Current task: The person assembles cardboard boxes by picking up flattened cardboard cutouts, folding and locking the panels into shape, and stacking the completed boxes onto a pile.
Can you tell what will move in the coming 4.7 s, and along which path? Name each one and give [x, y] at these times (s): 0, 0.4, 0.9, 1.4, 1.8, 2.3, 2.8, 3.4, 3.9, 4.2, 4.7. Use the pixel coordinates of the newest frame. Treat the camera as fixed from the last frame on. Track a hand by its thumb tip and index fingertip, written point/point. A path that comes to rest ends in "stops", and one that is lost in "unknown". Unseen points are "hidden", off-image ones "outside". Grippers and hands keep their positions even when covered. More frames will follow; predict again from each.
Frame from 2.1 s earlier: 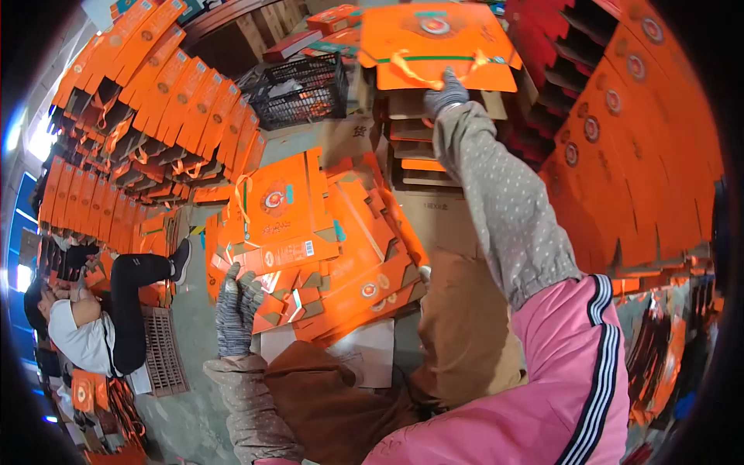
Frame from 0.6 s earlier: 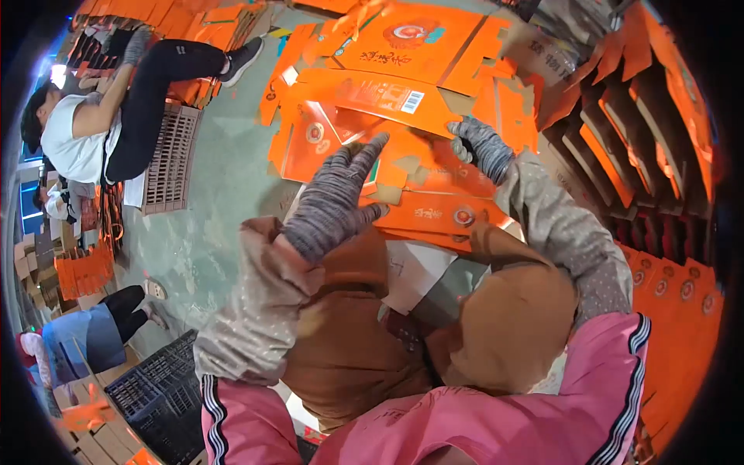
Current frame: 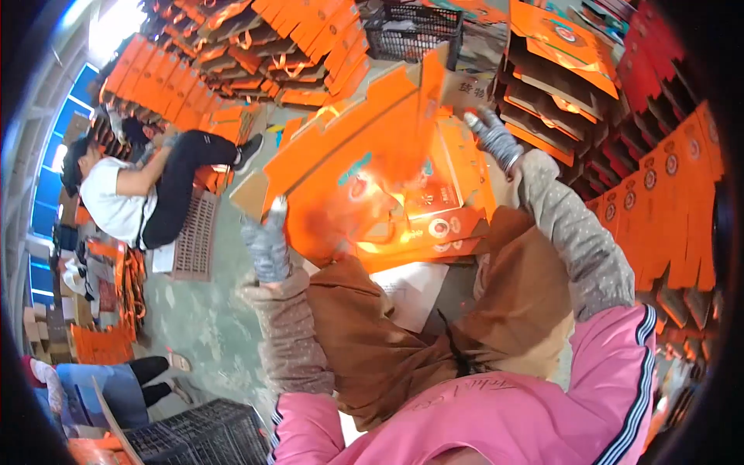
orange cardboard gift box: [355, 180] [404, 194] [393, 193] [353, 135] [426, 153] [435, 159] [414, 176] [401, 160] [404, 141] [400, 133] [411, 139]
left hand: [286, 203]/[269, 188] [283, 207]/[272, 192] [281, 179]/[255, 172] [437, 217]/[415, 177] [350, 170]/[337, 154] [334, 196]/[320, 176] [332, 183]/[319, 167] [331, 161]/[311, 144] [341, 141]/[332, 124] [338, 127]/[344, 119] [364, 147]/[341, 124]
right hand: [465, 117]/[477, 109] [480, 111]/[488, 101] [498, 122]/[487, 107] [396, 197]/[393, 166] [418, 120]/[421, 105] [493, 102]/[492, 103] [492, 132]/[490, 129] [468, 124]/[476, 97] [464, 117]/[472, 98] [462, 121]/[455, 105] [456, 130]/[461, 102]

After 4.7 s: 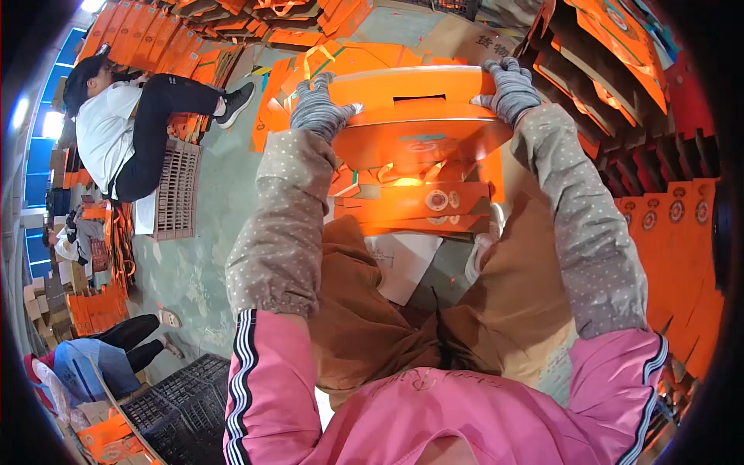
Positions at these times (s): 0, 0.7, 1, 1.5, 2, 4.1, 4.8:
orange cardboard gift box: [418, 119] [392, 117] [403, 106] hidden hidden [641, 20] [641, 20]
left hand: [357, 107]/[329, 76] [300, 171]/[282, 114] [238, 181]/[275, 143] [265, 121]/[286, 98] [347, 106]/[362, 93] [390, 112]/[399, 105] [384, 127]/[394, 113]
right hand: [477, 97]/[488, 63] [512, 134]/[517, 118] [565, 143]/[533, 124] unknown

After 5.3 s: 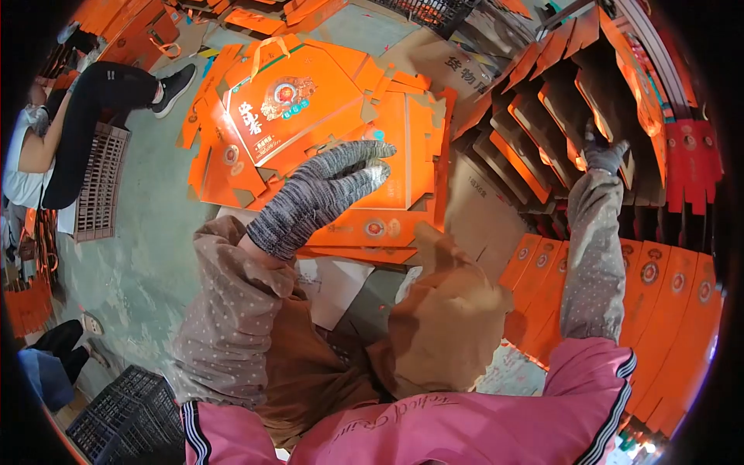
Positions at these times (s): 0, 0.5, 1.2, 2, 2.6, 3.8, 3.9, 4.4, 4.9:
left hand: [370, 184]/[389, 164] [371, 191]/[378, 166] [383, 149]/[385, 139] [388, 153]/[389, 140] [401, 150]/[398, 135] [398, 159]/[403, 139] [398, 158]/[401, 136] [384, 158]/[387, 138] [410, 157]/[419, 137]
right hand: [623, 138]/[607, 121] [551, 154]/[534, 146] [558, 150]/[552, 145] [563, 157]/[556, 151] [560, 167]/[550, 159] [563, 161]/[551, 154] [562, 158]/[550, 151] [563, 152]/[553, 146] [557, 173]/[552, 170]

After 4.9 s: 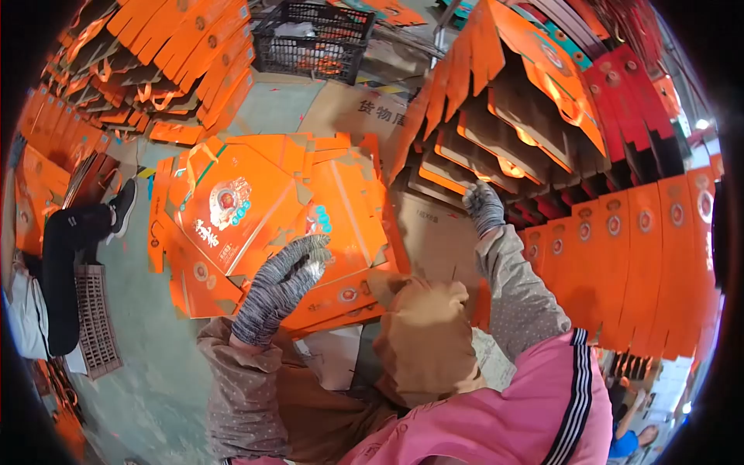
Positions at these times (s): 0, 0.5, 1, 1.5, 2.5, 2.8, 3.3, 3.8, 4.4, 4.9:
orange cardboard gift box: [232, 207] [232, 207] [232, 207] [236, 215] [279, 245] [276, 220] [274, 216] [345, 450] [303, 376] [334, 325]
left hand: [318, 271]/[323, 246] [344, 325]/[340, 296] [279, 352]/[274, 329] [224, 294]/[209, 293] [264, 310]/[257, 302] [293, 282]/[298, 289] [251, 262]/[254, 260] outside [210, 381]/[189, 366] [249, 359]/[211, 319]
right hand: [484, 184]/[479, 183] [405, 242]/[398, 236] [325, 293]/[319, 280] [301, 191]/[303, 178] [388, 241]/[383, 224] [385, 252]/[379, 242] [400, 248]/[395, 238] [481, 268]/[473, 227] [439, 248]/[442, 219] [433, 225]/[436, 197]

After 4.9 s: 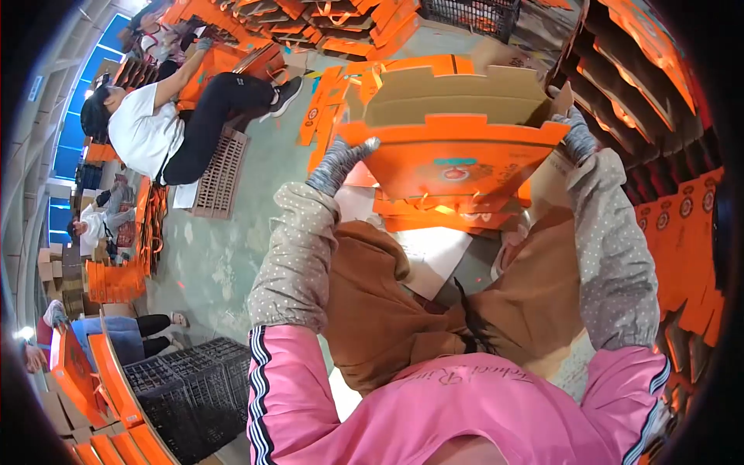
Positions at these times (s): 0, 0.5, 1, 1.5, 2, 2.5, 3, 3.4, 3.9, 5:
orange cardboard gift box: [453, 139] [460, 142] [461, 152] [464, 157] [466, 164] [461, 168] [480, 167] [438, 118] [503, 43] hidden
left hand: [374, 148]/[356, 121] [378, 129]/[368, 107] [390, 138]/[377, 111] [390, 133]/[390, 118] [414, 166]/[412, 124] [413, 152]/[405, 125] [445, 191]/[458, 135] [346, 148]/[356, 123] [292, 93]/[326, 65] [415, 88]/[428, 80]
right hand: [547, 112]/[552, 98] [563, 109]/[545, 108] [531, 126]/[545, 102] [529, 130]/[531, 114] [525, 154]/[527, 115] [520, 151]/[527, 118] [531, 118]/[530, 107] [559, 153]/[547, 144] [649, 124]/[619, 98] unknown

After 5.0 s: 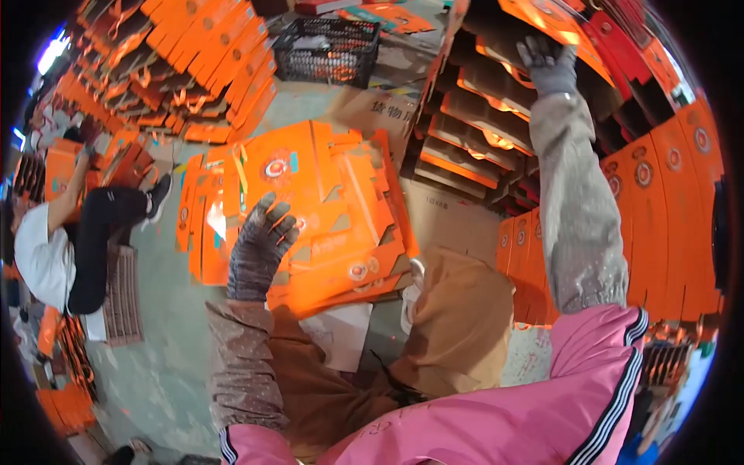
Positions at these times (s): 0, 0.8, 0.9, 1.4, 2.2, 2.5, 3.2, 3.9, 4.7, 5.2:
orange cardboard gift box: [279, 174] [279, 174] [279, 174] [267, 182] [291, 244] [294, 242] [320, 242] [329, 230] [328, 241] [340, 245]
left hand: [259, 218]/[272, 199] [193, 251]/[209, 234] [191, 252]/[207, 235] [222, 242]/[231, 226] [200, 311]/[193, 295] [211, 290]/[200, 263] [240, 251]/[220, 231] [250, 234]/[238, 216] [279, 253]/[257, 216] [309, 279]/[290, 228]
right hand: [570, 48]/[552, 39] [380, 228]/[391, 218] [385, 220]/[397, 208] [322, 210]/[323, 212] [422, 139]/[431, 123] [416, 154]/[420, 155] [412, 207]/[407, 173] [399, 184]/[405, 155] [391, 216]/[387, 173] [388, 201]/[388, 180]

